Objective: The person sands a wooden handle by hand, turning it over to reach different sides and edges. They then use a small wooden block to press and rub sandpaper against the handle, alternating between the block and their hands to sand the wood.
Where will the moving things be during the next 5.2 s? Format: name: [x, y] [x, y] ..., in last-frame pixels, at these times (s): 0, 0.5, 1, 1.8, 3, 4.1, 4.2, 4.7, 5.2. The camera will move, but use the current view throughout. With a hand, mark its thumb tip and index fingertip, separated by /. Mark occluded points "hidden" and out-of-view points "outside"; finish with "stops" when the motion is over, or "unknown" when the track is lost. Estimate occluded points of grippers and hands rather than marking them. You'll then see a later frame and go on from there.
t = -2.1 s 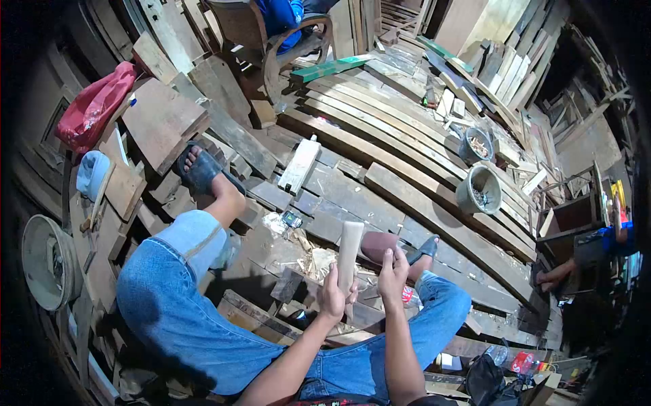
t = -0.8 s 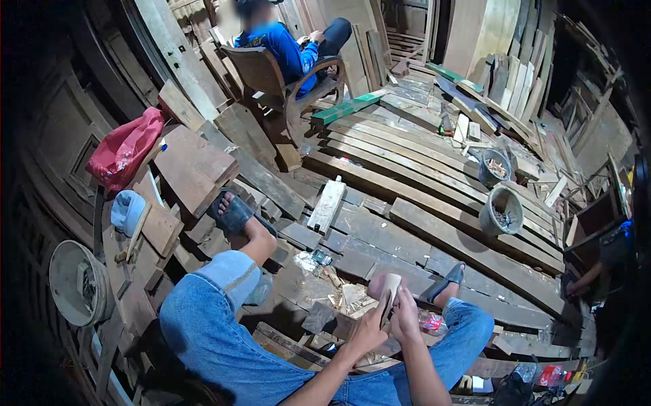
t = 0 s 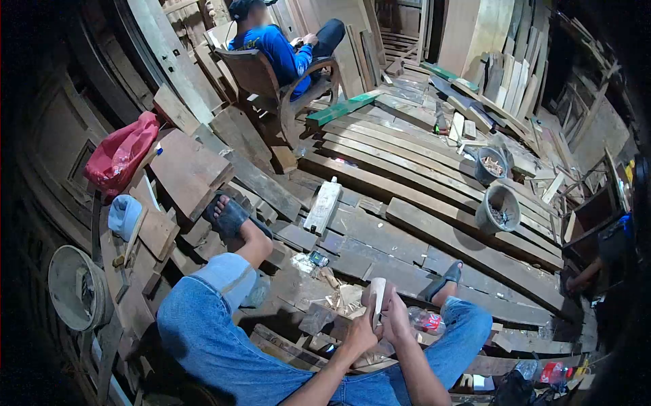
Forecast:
light wooden handle: [375, 302] [387, 305] [387, 302] [385, 304] [379, 298] [388, 303] [387, 303] [397, 302] [402, 305]
reddish-brown sandpaper sheet: [387, 294] [380, 290] [379, 290] [376, 296] [390, 290] [399, 294] [381, 293] [389, 280] [401, 278]
left hand: [379, 326]/[371, 293] [385, 329]/[385, 296] [384, 329]/[384, 294] [386, 330]/[372, 292] [385, 309]/[377, 289] [391, 313]/[384, 297] [392, 315]/[383, 297] [396, 317]/[391, 294] [396, 319]/[395, 300]
right hand: [394, 290]/[380, 289] [410, 285]/[392, 283] [410, 288]/[389, 286] [407, 290]/[389, 286] [399, 288]/[388, 285] [409, 289]/[392, 287] [410, 289]/[392, 288] [421, 281]/[400, 280] [424, 283]/[415, 280]

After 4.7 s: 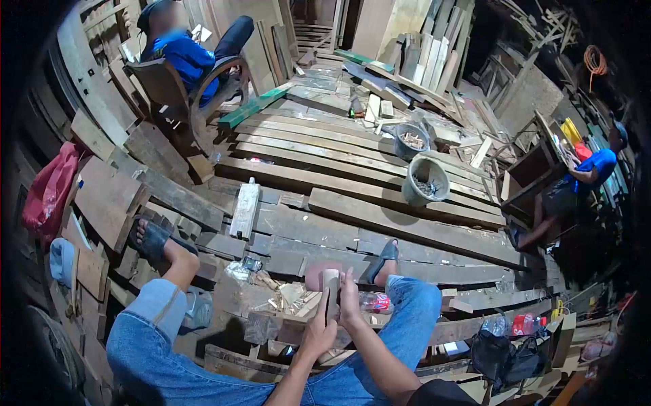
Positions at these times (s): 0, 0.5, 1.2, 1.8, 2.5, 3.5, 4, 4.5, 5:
light wooden handle: [331, 295] [338, 296] [337, 299] [332, 301] [317, 300] [315, 307] [314, 318] [312, 313] [314, 310]
reddish-brown sandpaper sheet: [317, 274] [331, 269] [331, 270] [328, 276] [338, 279] [328, 280] stops
left hand: [334, 310]/[323, 288] [335, 312]/[329, 293] [334, 312]/[330, 313] [334, 311]/[328, 313] [327, 309]/[316, 301] [306, 298]/[323, 311] [298, 298]/[318, 309] [307, 297]/[319, 309] [309, 301]/[299, 290]
right hand: [351, 269]/[330, 272] [356, 269]/[346, 268] [349, 269]/[343, 272] [354, 272]/[339, 277] [351, 267]/[349, 266] [341, 270]/[339, 270] [336, 272]/[334, 272] stops

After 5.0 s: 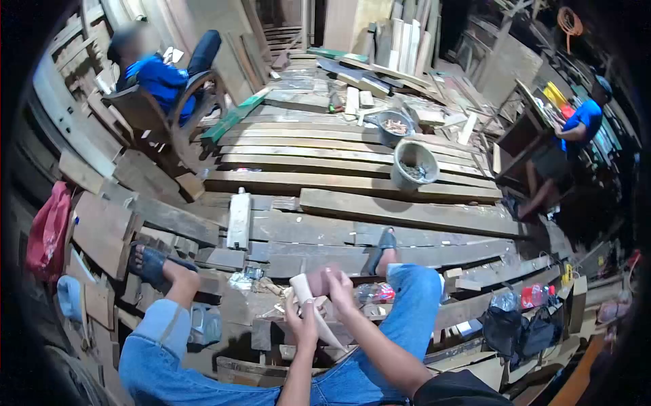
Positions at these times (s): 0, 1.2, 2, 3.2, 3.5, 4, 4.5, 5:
light wooden handle: [313, 310] [309, 296] [320, 295] [305, 297] [304, 297] [301, 298] [305, 298] [291, 295]
reddish-brown sandpaper sheet: [320, 281] [306, 278] [317, 270] [310, 272] [316, 279] [311, 286] [310, 275] [304, 296]
left hand: [307, 301]/[296, 292] [313, 307]/[308, 293] [323, 308]/[320, 290] [308, 304]/[300, 290] [307, 306]/[297, 290] [304, 302]/[296, 290] [301, 304]/[296, 293] [296, 298]/[293, 288]
right hand: [328, 269]/[326, 270] [317, 273]/[306, 274] [332, 271]/[316, 270] [317, 271]/[310, 281] [320, 281]/[313, 283] [309, 286]/[306, 293] [307, 280]/[302, 282] [305, 298]/[301, 300]

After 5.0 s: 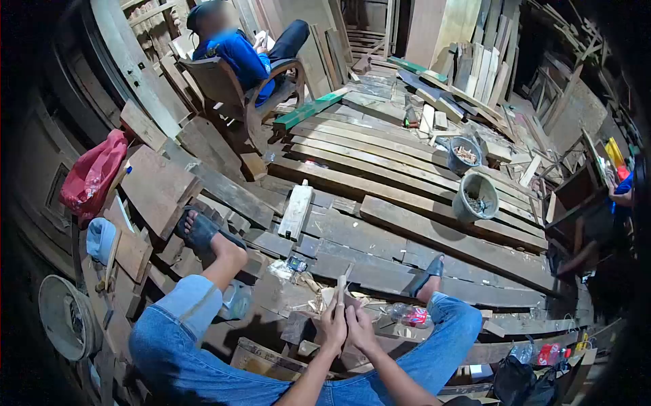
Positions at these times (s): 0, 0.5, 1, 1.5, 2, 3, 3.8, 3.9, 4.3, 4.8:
light wooden handle: [340, 298] [358, 305] [352, 304] [347, 300] [356, 306] [363, 303] [366, 302] [361, 301] [361, 300] [377, 309]
reddish-brown sandpaper sheet: [351, 301] [371, 286] [367, 292] [358, 299] [371, 290] [377, 288] [364, 282] [356, 291] [364, 278] [378, 279]
left hand: [345, 302]/[342, 292] [356, 311]/[352, 297] [351, 309]/[349, 298] [346, 303]/[344, 292] [352, 308]/[350, 292] [359, 312]/[358, 297] [365, 311]/[361, 294] [362, 311]/[358, 294] [360, 311]/[354, 295] [375, 316]/[370, 298]
right hand: [352, 304]/[346, 305] [373, 290]/[361, 296] [365, 293]/[359, 295] [356, 303]/[350, 301] [372, 292]/[361, 296] [375, 290]/[370, 299] [380, 291]/[372, 294] [380, 291]/[371, 292] [382, 288]/[372, 293] [394, 289]/[381, 288]

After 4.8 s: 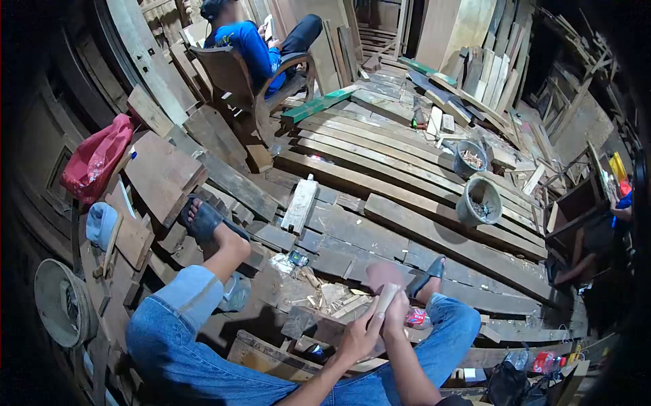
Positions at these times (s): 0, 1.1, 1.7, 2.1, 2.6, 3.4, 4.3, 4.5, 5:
light wooden handle: [380, 307] [370, 299] [376, 306] [371, 304] [360, 302] [371, 304] [369, 306] [369, 305] [378, 310]
reddish-brown sandpaper sheet: [382, 277] [372, 279] [384, 274] [380, 278] [375, 296] [382, 275] [379, 278] [385, 295] [380, 288]
left hand: [378, 314]/[374, 296] [371, 308]/[368, 288] [375, 320]/[373, 299] [370, 314]/[368, 295] [361, 309]/[358, 293] [371, 317]/[370, 293] [370, 313]/[367, 303] [371, 310]/[368, 297] [376, 318]/[375, 303]
right hand: [398, 288]/[384, 286] [387, 292]/[377, 289] [395, 289]/[381, 291] [385, 288]/[375, 295] [375, 298]/[368, 302] [390, 284]/[381, 294] [384, 289]/[373, 296] [383, 303]/[374, 308] [390, 297]/[377, 293]

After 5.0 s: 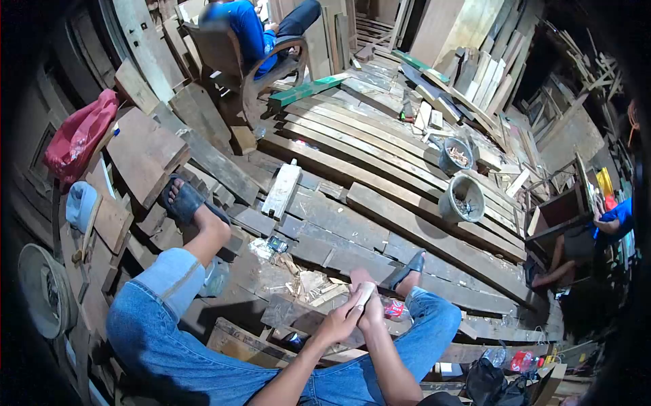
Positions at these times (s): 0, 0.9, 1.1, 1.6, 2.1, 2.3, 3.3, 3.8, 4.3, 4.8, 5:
light wooden handle: [360, 301] [345, 291] [356, 298] [329, 283] [332, 284] [332, 285] [343, 289] [349, 289] [356, 295] stops
reddish-brown sandpaper sheet: [361, 278] [366, 279] [372, 269] [345, 266] [346, 277] [346, 271] [354, 290] [358, 285] [354, 266] [349, 272] [349, 274]
left hand: [358, 309]/[357, 294] [345, 295]/[343, 284] [353, 303]/[349, 294] [323, 285]/[328, 287] [324, 286]/[330, 290] [323, 287]/[330, 297] [337, 293]/[339, 290] [344, 296]/[344, 281] [356, 306]/[349, 287] stops
right hand: [371, 288]/[358, 284] [372, 289]/[361, 288] [376, 283]/[363, 284] [344, 280]/[339, 290] [340, 285]/[337, 291] [342, 277]/[343, 288] [356, 285]/[350, 290] [360, 285]/[353, 289] [369, 277]/[356, 275] [365, 286]/[353, 283] [365, 285]/[354, 282]

